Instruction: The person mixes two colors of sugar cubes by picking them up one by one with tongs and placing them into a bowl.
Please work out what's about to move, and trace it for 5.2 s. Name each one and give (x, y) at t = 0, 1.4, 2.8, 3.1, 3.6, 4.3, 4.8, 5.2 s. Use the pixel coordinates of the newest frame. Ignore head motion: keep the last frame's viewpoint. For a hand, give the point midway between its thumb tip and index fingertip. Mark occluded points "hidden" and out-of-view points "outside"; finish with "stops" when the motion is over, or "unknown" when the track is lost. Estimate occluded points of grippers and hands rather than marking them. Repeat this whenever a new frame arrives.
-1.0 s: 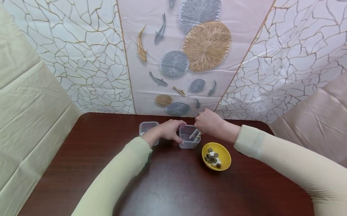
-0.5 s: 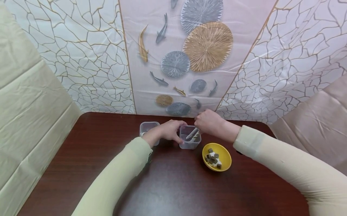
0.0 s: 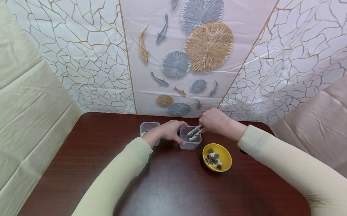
white patterned tongs: (197, 131) (199, 131) (222, 151) (214, 137) (199, 132) (195, 135) (193, 133) (192, 136)
right hand: (207, 130) (211, 133) (238, 150) (228, 138) (210, 132) (204, 133) (203, 132) (201, 135)

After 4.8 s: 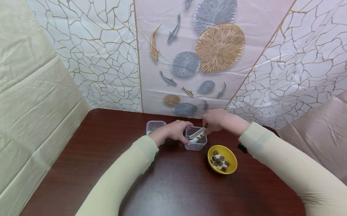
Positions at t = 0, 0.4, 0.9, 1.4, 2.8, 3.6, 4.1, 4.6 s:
white patterned tongs: (200, 134) (198, 137) (203, 133) (222, 140) (206, 135) (201, 137) (204, 132) (223, 138)
brown sugar cube: hidden hidden (194, 137) (211, 142) hidden hidden hidden hidden
brown sugar cube: hidden hidden hidden hidden hidden hidden (195, 137) (211, 141)
right hand: (210, 133) (208, 136) (216, 133) (236, 141) (217, 134) (210, 133) (216, 133) (235, 140)

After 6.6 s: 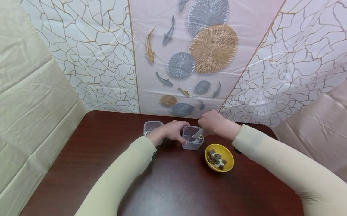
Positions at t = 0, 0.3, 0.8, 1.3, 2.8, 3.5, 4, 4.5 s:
white patterned tongs: (199, 135) (199, 136) (198, 135) (201, 130) (230, 149) (223, 143) (222, 136) (226, 132)
right hand: (208, 132) (206, 131) (206, 131) (211, 131) (241, 152) (237, 145) (234, 140) (238, 137)

